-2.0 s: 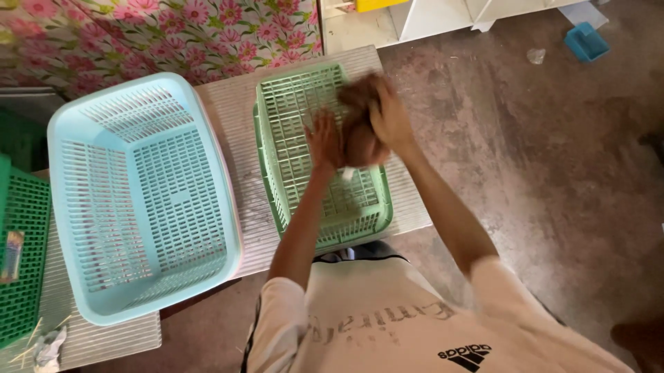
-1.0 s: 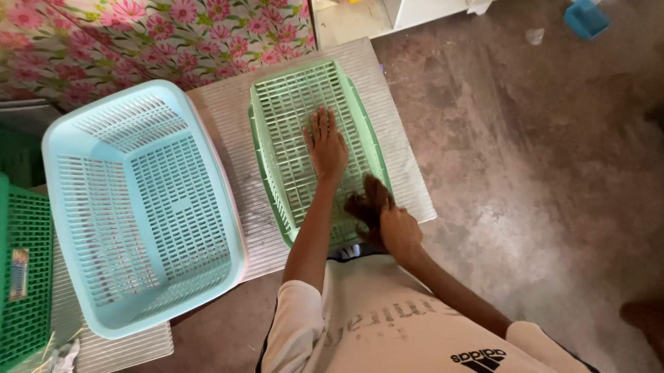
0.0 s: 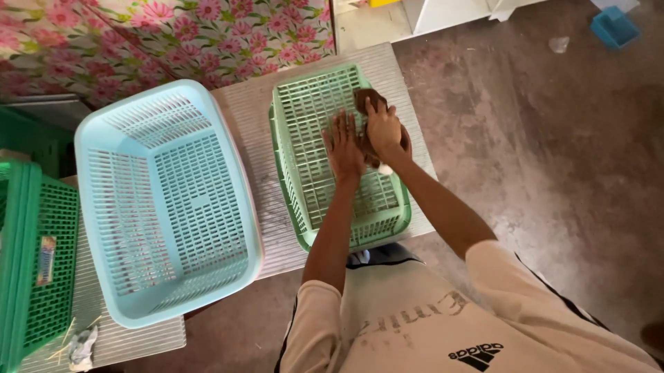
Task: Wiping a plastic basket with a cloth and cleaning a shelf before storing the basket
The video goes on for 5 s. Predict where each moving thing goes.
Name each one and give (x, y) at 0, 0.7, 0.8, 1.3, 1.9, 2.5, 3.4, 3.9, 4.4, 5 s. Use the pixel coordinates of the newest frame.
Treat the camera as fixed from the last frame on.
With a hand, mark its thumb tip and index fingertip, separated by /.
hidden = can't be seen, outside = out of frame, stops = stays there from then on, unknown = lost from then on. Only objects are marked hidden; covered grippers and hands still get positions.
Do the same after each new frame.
brown cloth: (378, 124) (396, 213) (381, 192) (360, 196) (331, 197) (209, 244) (137, 259) (137, 245) stops
left hand: (359, 141)/(352, 114) (368, 148)/(365, 144) (370, 150)/(380, 156) (351, 182)/(346, 172) (292, 178)/(291, 180) (142, 307)/(165, 326) (94, 296)/(85, 295) (130, 232)/(142, 211) (258, 199)/(261, 177) (277, 203)/(276, 178)
right hand: (372, 117)/(368, 98) (410, 201)/(403, 177) (398, 195)/(398, 163) (372, 171)/(370, 155) (366, 204)/(363, 175) (215, 204)/(214, 198) (111, 280)/(113, 222) (165, 219)/(172, 177) (278, 194)/(284, 156) (282, 208)/(278, 172)

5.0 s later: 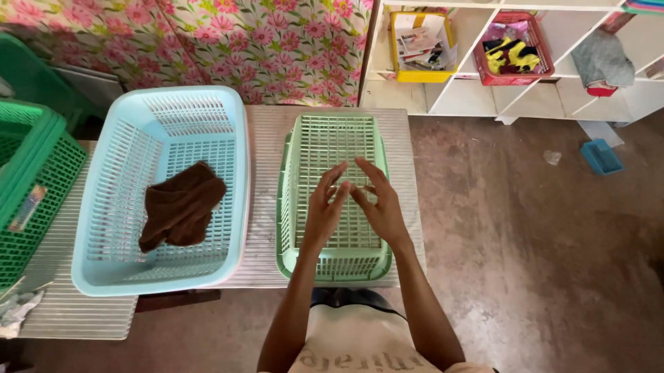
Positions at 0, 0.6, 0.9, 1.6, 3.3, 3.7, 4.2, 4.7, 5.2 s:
light green plastic basket: (334, 197) (334, 197) (334, 197) (336, 191) (378, 180) (368, 165) (348, 169) (341, 182) (332, 194)
left hand: (350, 180)/(348, 164) (324, 172)/(318, 160) (328, 169)/(320, 157) (314, 177)/(289, 166) (252, 139)/(253, 142) (250, 144)/(271, 140) (219, 172)/(247, 160) (229, 170)/(243, 154) (259, 199)/(258, 187)
right hand: (349, 188)/(354, 158) (334, 173)/(344, 148) (340, 165)/(352, 141) (363, 183)/(389, 168) (457, 189)/(458, 162) (451, 199)/(454, 177) (441, 223)/(442, 203) (414, 210)/(414, 195) (403, 201)/(402, 208)

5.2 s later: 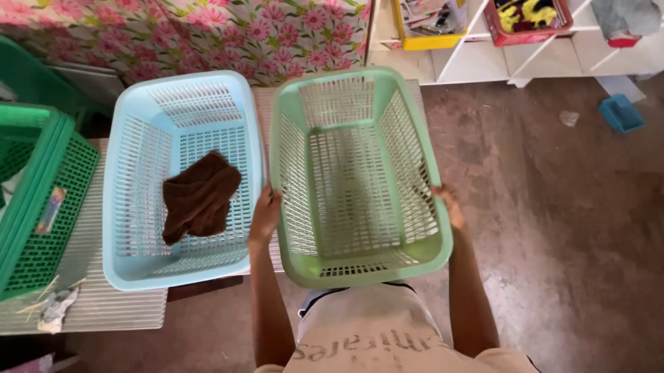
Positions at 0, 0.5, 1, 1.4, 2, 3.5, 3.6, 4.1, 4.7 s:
brown cloth: (200, 197) (200, 197) (200, 197) (200, 197) (196, 213) (587, 193) (595, 193) (614, 181) (658, 82)
light green plastic basket: (356, 180) (357, 188) (311, 172) stops
left hand: (280, 191)/(277, 178) (298, 206)/(281, 188) (239, 206)/(227, 189) (202, 219)/(188, 207) (225, 234)/(221, 234) (592, 184)/(605, 155) (598, 184)/(612, 164) (663, 120)/outside (657, 42)/outside
right hand: (431, 183)/(430, 189) (407, 184)/(431, 169) (270, 188)/(272, 144) (187, 225)/(174, 189) (215, 228)/(226, 221) (592, 265)/(611, 218) (640, 272)/(621, 220) (663, 155)/(627, 158) outside

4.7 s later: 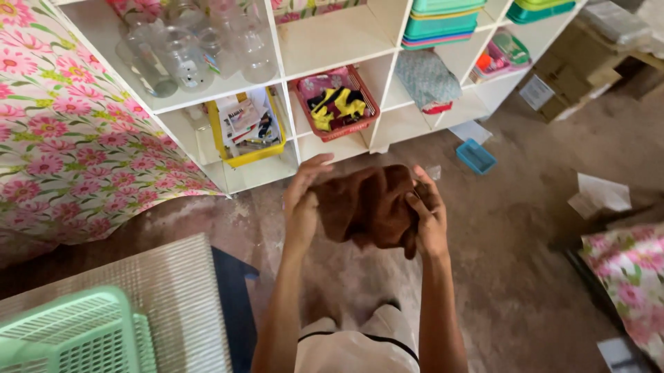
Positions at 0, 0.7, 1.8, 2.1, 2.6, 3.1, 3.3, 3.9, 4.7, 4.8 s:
brown cloth: (367, 207) (399, 122) (357, 95) (352, 97) (364, 94) (343, 76) (306, 44) (286, 44) (285, 50) (290, 54)
left hand: (318, 198)/(337, 168) (406, 99)/(396, 91) (333, 84)/(334, 75) (332, 92)/(326, 74) (345, 100)/(338, 88) (308, 68)/(301, 66) (265, 12)/(265, 19) (283, 54)/(279, 46) (282, 44)/(270, 33) (285, 49)/(274, 39)
right hand: (409, 196)/(417, 168) (406, 105)/(397, 84) (396, 85)/(383, 69) (392, 81)/(370, 71) (393, 76)/(378, 60) (369, 45)/(363, 40) (330, 19)/(330, 14) (289, 46)/(294, 39) (285, 39)/(284, 24) (287, 42)/(286, 30)

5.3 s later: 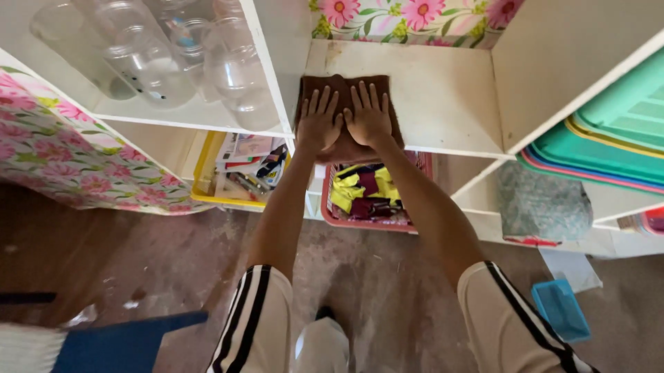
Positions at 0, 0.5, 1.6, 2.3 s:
brown cloth: (348, 117) (340, 115) (339, 127) (334, 135)
left hand: (339, 116)/(334, 94) (334, 115)/(328, 93) (333, 123)/(327, 104) (328, 133)/(323, 111)
right hand: (346, 109)/(353, 89) (339, 109)/(349, 90) (340, 117)/(347, 99) (331, 124)/(333, 104)

